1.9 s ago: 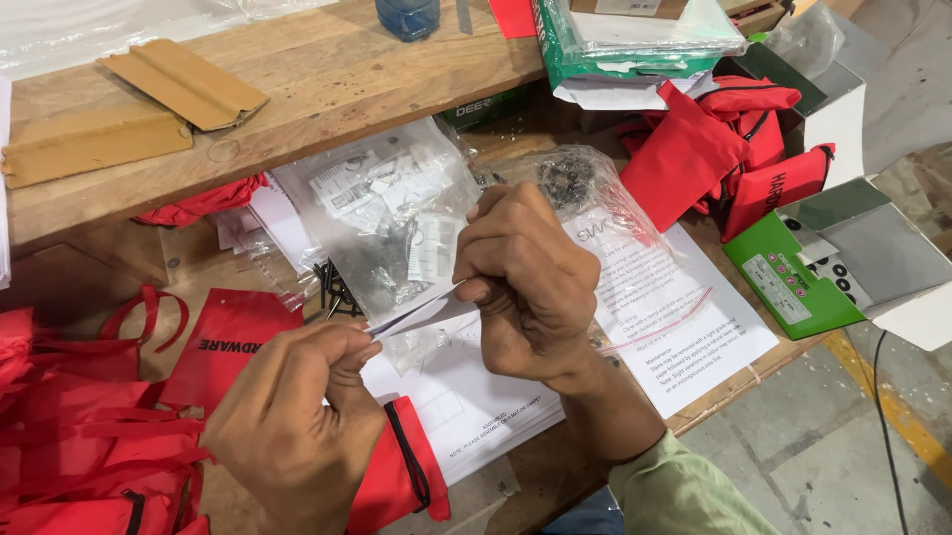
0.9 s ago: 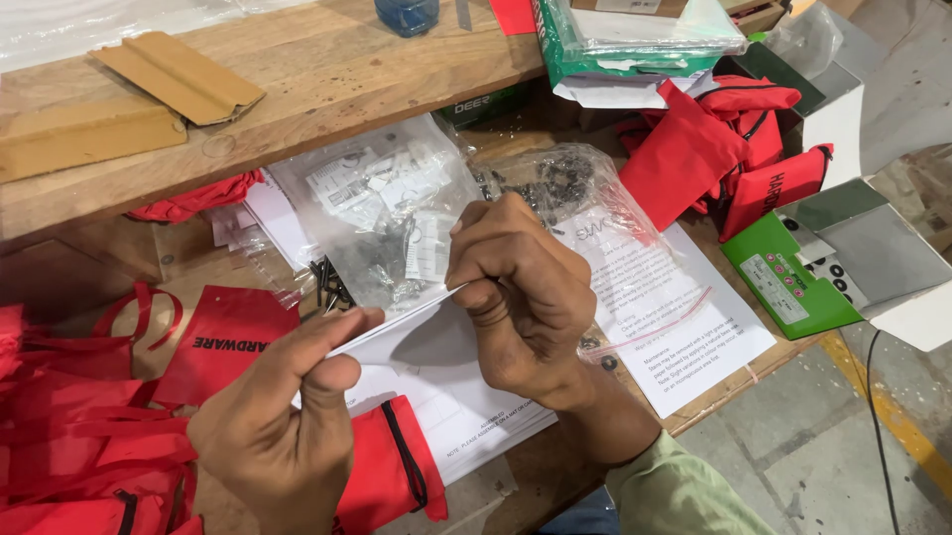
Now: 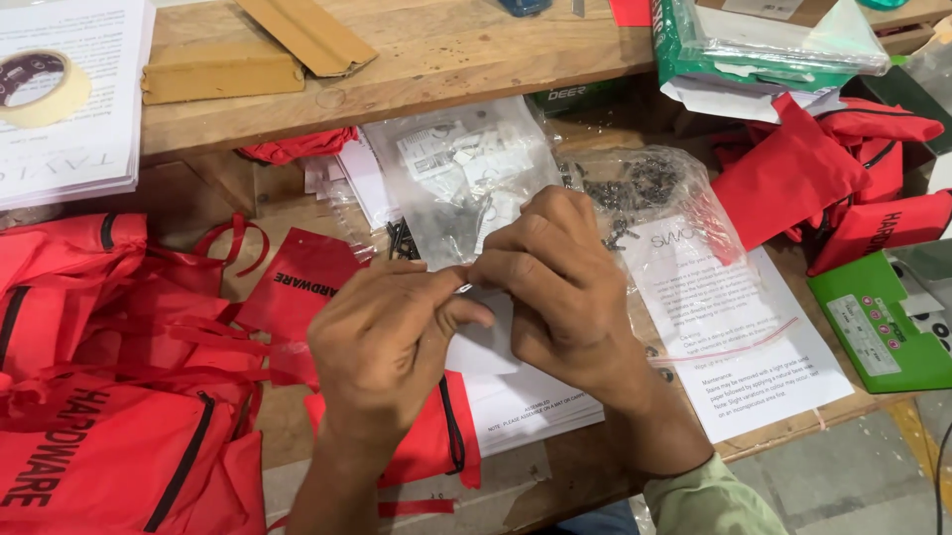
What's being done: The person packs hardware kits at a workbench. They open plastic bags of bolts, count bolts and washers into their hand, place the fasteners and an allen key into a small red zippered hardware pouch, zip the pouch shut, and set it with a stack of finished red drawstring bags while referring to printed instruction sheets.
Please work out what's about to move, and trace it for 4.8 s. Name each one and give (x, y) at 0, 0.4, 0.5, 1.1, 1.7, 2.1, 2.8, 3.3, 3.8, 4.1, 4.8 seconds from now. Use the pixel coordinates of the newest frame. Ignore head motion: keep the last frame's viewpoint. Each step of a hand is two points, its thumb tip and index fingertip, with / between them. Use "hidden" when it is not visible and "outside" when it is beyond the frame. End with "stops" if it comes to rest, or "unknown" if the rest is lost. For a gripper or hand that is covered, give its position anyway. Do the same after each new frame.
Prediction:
folded white paper sheet: (467, 288) (489, 293) (510, 283) (527, 281) (479, 290) (505, 209) (578, 356) (489, 389) (487, 383) (495, 401) (483, 421)
red zippered hardware pouch: (416, 434) (416, 434) (416, 434) (416, 434) (416, 434) (416, 434) (397, 396) (366, 403) (353, 402) (361, 417) (371, 414)
left hand: (455, 295)/(456, 274) (480, 295)/(470, 283) (487, 301)/(477, 289) (475, 314)/(472, 285) (405, 293)/(418, 269) (430, 254)/(437, 242) (425, 408)/(416, 390) (431, 406)/(416, 399) (428, 411)/(410, 409) (423, 420)/(412, 415) (417, 414)/(411, 403)
right hand: (487, 284)/(477, 264) (524, 278)/(506, 258) (559, 254)/(550, 239) (612, 238)/(602, 231) (539, 252)/(575, 216) (529, 240)/(536, 220) (610, 353)/(618, 344) (528, 410)/(536, 385) (517, 403)/(531, 383) (511, 419)/(515, 386) (509, 448)/(493, 408)

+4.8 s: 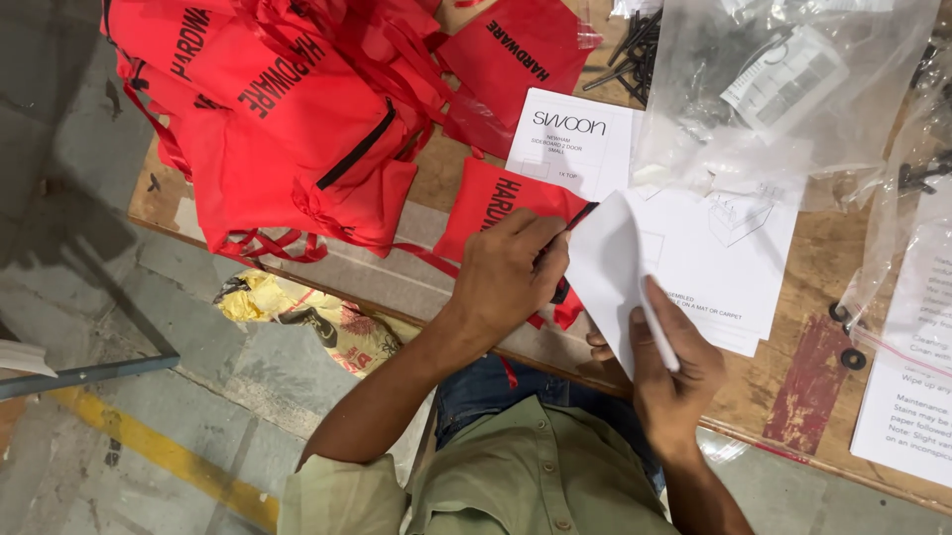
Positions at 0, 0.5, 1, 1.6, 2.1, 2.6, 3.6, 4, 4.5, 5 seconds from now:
folded white paper sheet: (622, 282) (596, 312) (620, 295) (607, 284) (614, 270) (597, 271) (608, 266) (621, 254) (608, 265) hidden
red zippered hardware pouch: (513, 223) (507, 210) (524, 216) (531, 214) (529, 216) (498, 206) (562, 222) stops
left hand: (560, 239)/(559, 226) (564, 243)/(567, 223) (563, 283)/(575, 252) (559, 288)/(562, 269) (559, 300)/(565, 278) (563, 254)/(571, 224) (593, 247)/(608, 216) (603, 286)/(616, 212) (584, 302)/(605, 215) (584, 316)/(560, 268)
right hand: (635, 322)/(641, 276) (620, 354)/(595, 288) (632, 286)/(599, 291) (610, 272)/(588, 275) (610, 260)/(594, 261) (580, 290)/(561, 277) (584, 311)/(599, 296) (645, 312)/(609, 282) (622, 281)/(628, 253) (643, 254)/(649, 226)

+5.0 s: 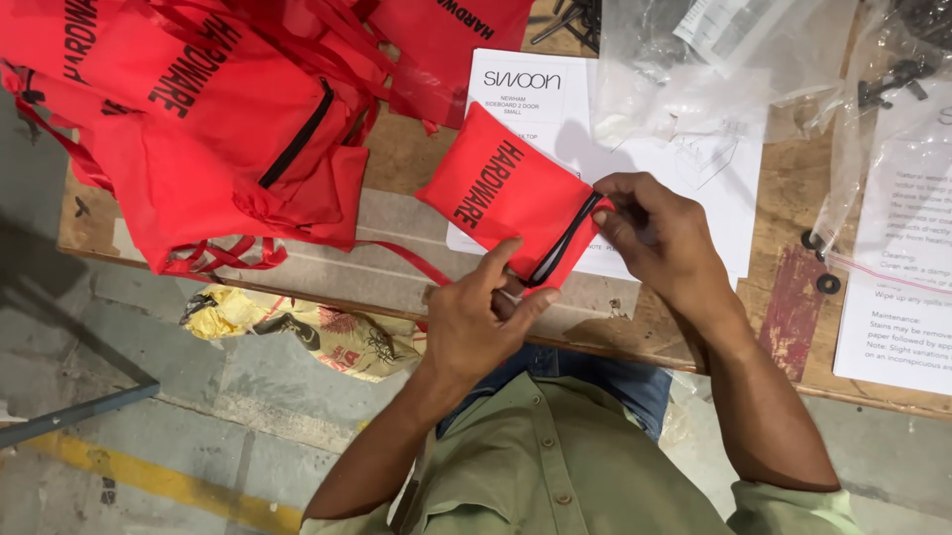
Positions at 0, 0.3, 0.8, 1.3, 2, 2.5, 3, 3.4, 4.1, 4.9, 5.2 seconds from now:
red zippered hardware pouch: (513, 198) (517, 199) (517, 198) (507, 193) (505, 199) (485, 204) (502, 197) (499, 204) (563, 296) hidden outside
left hand: (548, 290)/(518, 245) (537, 293)/(520, 259) (509, 289)/(501, 255) (535, 293)/(504, 249) (514, 299)/(483, 259) (525, 309)/(488, 265) (532, 308)/(503, 263) (502, 293)/(496, 272) (526, 358)/(456, 255) (601, 305)/(602, 278) (594, 302)/(594, 282)
right hand: (599, 221)/(602, 191) (610, 217)/(607, 197) (556, 291)/(533, 273) (559, 296)/(521, 278) (546, 290)/(524, 270) (535, 287)/(521, 277) (558, 254)/(564, 246) (570, 226)/(587, 185) (648, 288)/(630, 252) outside outside

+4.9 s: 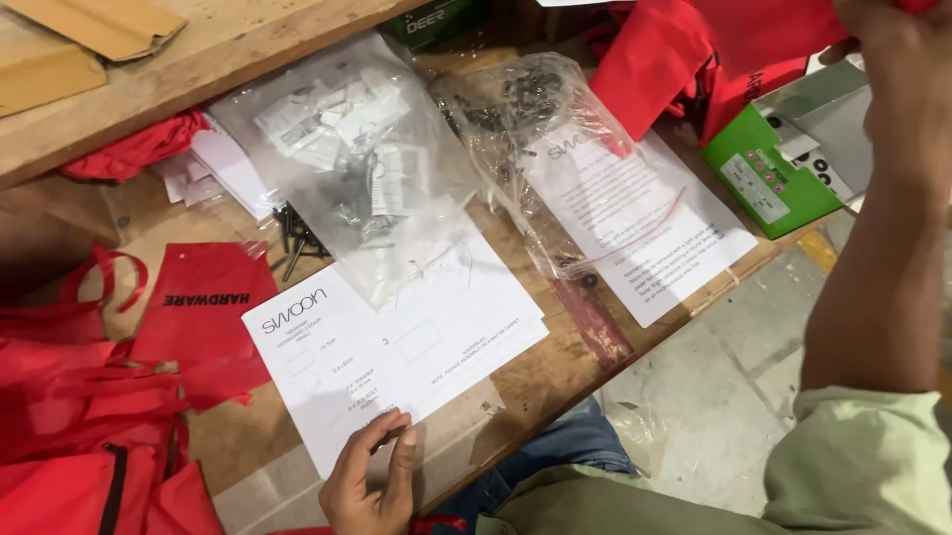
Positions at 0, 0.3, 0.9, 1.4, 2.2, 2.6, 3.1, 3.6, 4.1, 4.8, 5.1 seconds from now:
red zippered hardware pouch: (773, 30) (669, 77) (558, 111) stops
left hand: (409, 433)/(394, 413) (407, 433)/(396, 419) (396, 425)/(387, 409) (391, 434)/(372, 413) (392, 437)/(377, 419) outside outside (225, 495)/(187, 501) outside outside outside
right hand: (857, 3)/outside (694, 78)/(708, 58) unknown

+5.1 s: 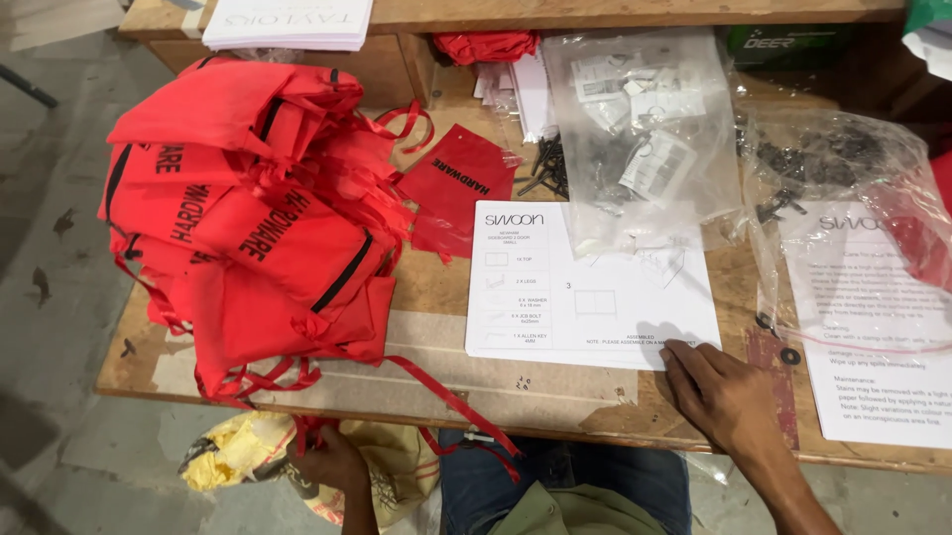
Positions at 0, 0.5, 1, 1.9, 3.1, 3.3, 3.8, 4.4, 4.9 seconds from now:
red zippered hardware pouch: (309, 434) (346, 510) (574, 316) (688, 155) (665, 72) (670, 73) (622, 112) (578, 147) (618, 228)
left hand: (327, 420)/(315, 431) (319, 486)/(313, 446) (507, 278)/(524, 257) (597, 198)/(631, 161) (631, 161)/(651, 73) (648, 142)/(654, 74) (567, 78)/(571, 44) (575, 170)/(594, 104) (588, 219)/(602, 213)
right hand: (664, 369)/(672, 347) (677, 361)/(676, 340) (638, 319)/(635, 293) (758, 94)/(732, 71) (673, 130)/(684, 121) (680, 124)/(682, 124) (768, 43)/(794, 21) (623, 146)/(627, 89) (653, 233)/(630, 213)

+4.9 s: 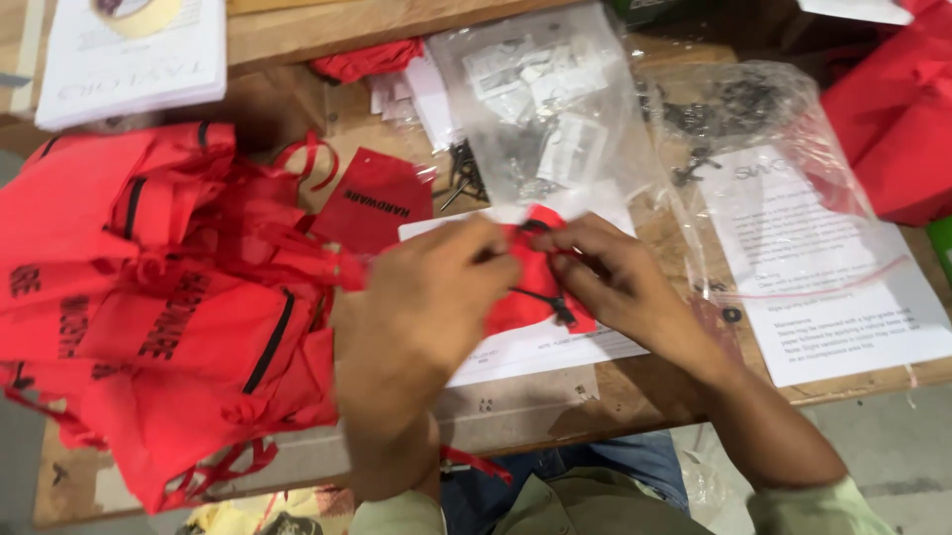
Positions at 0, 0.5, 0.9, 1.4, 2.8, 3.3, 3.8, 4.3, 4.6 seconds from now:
red zippered hardware pouch: (528, 275) (548, 329) (553, 325) (551, 321) (538, 341) (537, 337) stops
left hand: (493, 280)/(506, 270) (568, 309)/(571, 304) (576, 312)/(584, 298) (574, 306)/(565, 293) (570, 326)/(565, 318) (569, 327)/(561, 318) (567, 329)/(566, 317) (567, 323)/(561, 313) (561, 321)/(558, 313)
right hand: (565, 267)/(538, 250) (513, 208)/(485, 198) (445, 211)/(438, 197) (608, 243)/(609, 214) (621, 252)/(596, 221) (551, 211)/(589, 136) (607, 280)/(598, 262) (716, 117)/(720, 100) (683, 126)/(674, 98)

